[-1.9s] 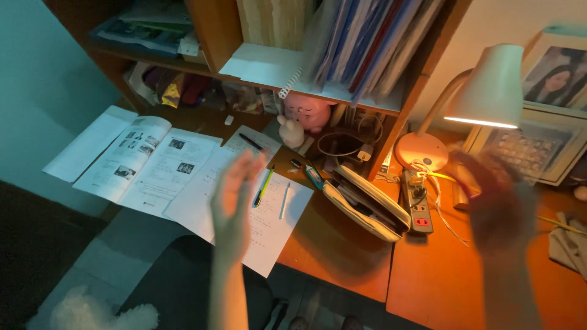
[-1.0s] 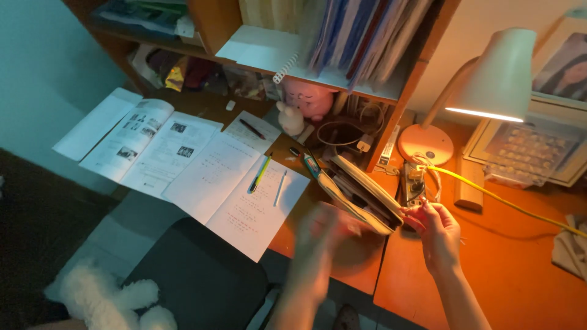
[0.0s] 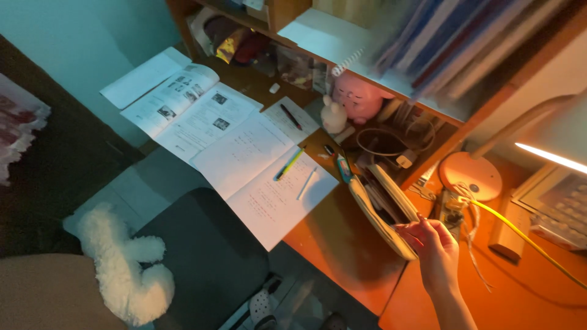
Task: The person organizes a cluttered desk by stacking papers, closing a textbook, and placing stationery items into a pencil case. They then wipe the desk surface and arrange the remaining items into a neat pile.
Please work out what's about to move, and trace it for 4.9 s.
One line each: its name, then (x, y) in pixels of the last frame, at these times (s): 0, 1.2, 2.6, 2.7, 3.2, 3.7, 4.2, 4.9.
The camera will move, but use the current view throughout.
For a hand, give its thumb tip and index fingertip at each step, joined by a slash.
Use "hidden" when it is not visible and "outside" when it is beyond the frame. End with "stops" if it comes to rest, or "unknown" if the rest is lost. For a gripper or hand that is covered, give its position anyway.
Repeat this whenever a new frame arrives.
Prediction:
beige zip pencil case: (385, 213) (402, 225) stops
black and red pen: (291, 116) (291, 116) (291, 116) (291, 116) (290, 117) (283, 116) (259, 136) (247, 144)
black pen cap: (328, 149) (328, 149) (328, 149) (328, 149) (324, 153) (326, 132) (294, 142) (267, 145)
left hand: (451, 319)/(446, 324) (233, 175)/(243, 176) (291, 125)/(298, 115) (290, 127)/(300, 115) (286, 117)/(292, 114) (281, 125)/(283, 118) (257, 145)/(258, 136) (248, 150)/(249, 142)
right hand: (422, 219)/(416, 229) (293, 178)/(304, 185) (317, 151)/(328, 149) (318, 152)/(328, 151) (321, 155)/(330, 157) (333, 130)/(329, 140) (304, 138)/(301, 144) (275, 140)/(274, 146)

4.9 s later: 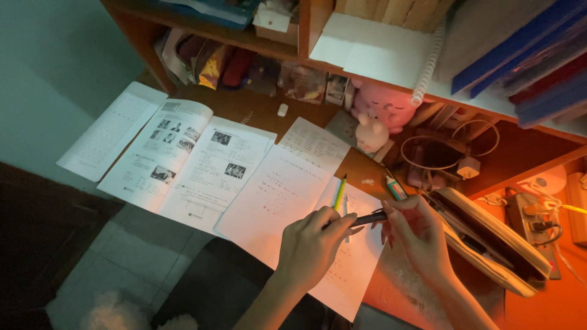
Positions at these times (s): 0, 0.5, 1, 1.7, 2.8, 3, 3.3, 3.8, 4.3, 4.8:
black and red pen: (353, 222) (360, 246) (389, 234) (329, 172) (364, 80) hidden hidden hidden hidden hidden
black pen cap: (378, 215) (384, 242) (416, 224) (327, 160) hidden hidden hidden hidden hidden hidden
left hand: (351, 227)/(353, 218) (347, 243)/(359, 239) (378, 249)/(380, 228) (336, 177)/(330, 163) (257, 148)/(260, 137) (251, 149)/(254, 137) (240, 151)/(241, 138) (221, 149)/(223, 137) (220, 155)/(221, 143) (256, 180)/(260, 169)
right hand: (391, 209)/(386, 214) (398, 234)/(396, 243) (432, 210)/(424, 218) (329, 184)/(328, 173) (356, 79)/(364, 90) (354, 78)/(352, 90) (347, 67)/(343, 80) (347, 75)/(342, 73) (353, 59)/(346, 71) (396, 142)/(393, 141)

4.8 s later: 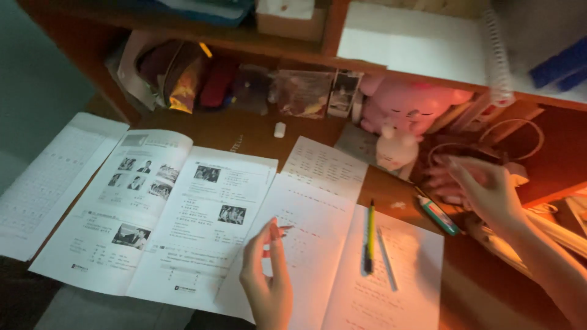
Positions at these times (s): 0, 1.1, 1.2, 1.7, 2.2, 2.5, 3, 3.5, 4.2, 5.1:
yellow and black pencil: (426, 196) (426, 196) (426, 196) (448, 217) (424, 226) (411, 212) (368, 138) hidden hidden hidden
left hand: (273, 240)/(275, 222) (320, 241)/(320, 224) (323, 241)/(323, 224) (365, 228)/(364, 212) (403, 206)/(383, 201) (352, 172)/(356, 171) (303, 163)/(309, 156) (290, 167)/(299, 160) (293, 170)/(295, 160) (290, 154)/(288, 151)
right hand: (449, 161)/(437, 159) (420, 210)/(440, 214) (418, 211)/(437, 209) (433, 211)/(450, 220) (434, 246)/(427, 239) (422, 230)/(396, 215) (393, 176)/(380, 165) (369, 88)/(366, 87) (355, 94)/(358, 90) (434, 173)/(424, 158)

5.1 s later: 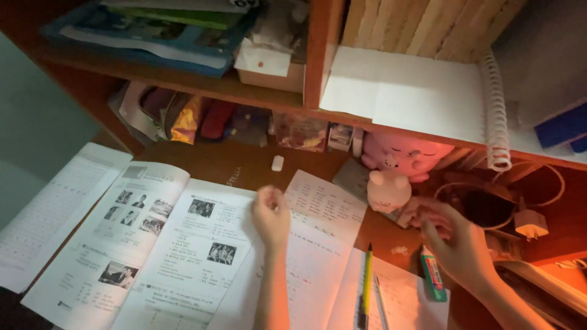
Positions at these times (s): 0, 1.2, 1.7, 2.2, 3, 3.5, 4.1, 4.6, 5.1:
teal correction pen: (433, 275) (429, 267) (428, 265) (441, 275) outside hidden outside outside (342, 227)
white correction pen cap: (277, 163) (283, 167) (297, 204) (353, 283) outside outside outside outside (311, 234)
left hand: (278, 193)/(276, 189) (278, 179)/(283, 174) (304, 214)/(291, 201) (355, 298)/(351, 287) outside outside outside (373, 278)/(370, 329) (307, 235)/(303, 224)
right hand: (426, 222)/(416, 204) (436, 283)/(430, 249) (421, 281)/(440, 235) (434, 295)/(430, 273) outside unknown

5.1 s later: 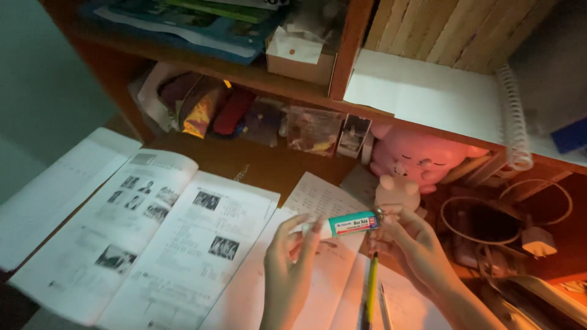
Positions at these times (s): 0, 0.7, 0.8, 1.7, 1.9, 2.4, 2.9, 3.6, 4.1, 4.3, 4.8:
teal correction pen: (353, 224) (356, 110) (355, 108) (353, 100) (353, 100) hidden hidden hidden hidden hidden hidden
thin white pen: (385, 307) (385, 307) (385, 307) (385, 307) (385, 307) (385, 307) (414, 317) outside outside outside outside
open handwritten notebook: (341, 289) (341, 289) (341, 289) (341, 289) (341, 289) (341, 289) (341, 289) (341, 289) (334, 326) (315, 313) outside
left hand: (319, 226)/(313, 218) (228, 233)/(230, 217) (219, 235)/(222, 219) (215, 237)/(220, 222) (236, 257)/(240, 237) (345, 295)/(340, 278) (383, 316)/(389, 294) outside outside outside outside
right hand: (386, 218)/(378, 216) (393, 154)/(366, 127) (371, 128)/(369, 123) (342, 141)/(350, 110) (381, 197)/(379, 179) (385, 313)/(404, 318) outside outside outside outside outside

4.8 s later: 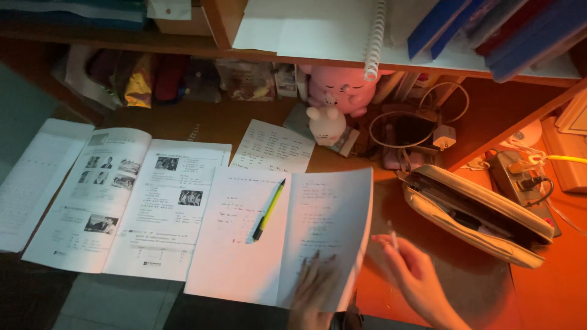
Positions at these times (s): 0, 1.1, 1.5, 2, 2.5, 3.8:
thin white pen: (393, 238) (376, 191) (373, 195) stops
yellow-green mechanical pencil: (269, 210) (278, 198) (349, 206) (324, 165) (320, 165) (335, 166)
open handwritten notebook: (283, 238) (284, 236) (284, 236) (284, 236) (280, 236) (214, 281)
left hand: (338, 294)/(339, 269) (281, 206)/(273, 213) (356, 215)/(356, 209) (205, 265)/(202, 259) (185, 276)/(188, 287) (145, 328)/(147, 312)
right hand: (388, 248)/(373, 242) (368, 193)/(377, 207) (350, 190)/(348, 199) (327, 166)/(322, 160) (323, 164)/(322, 163) (315, 234)/(304, 222)

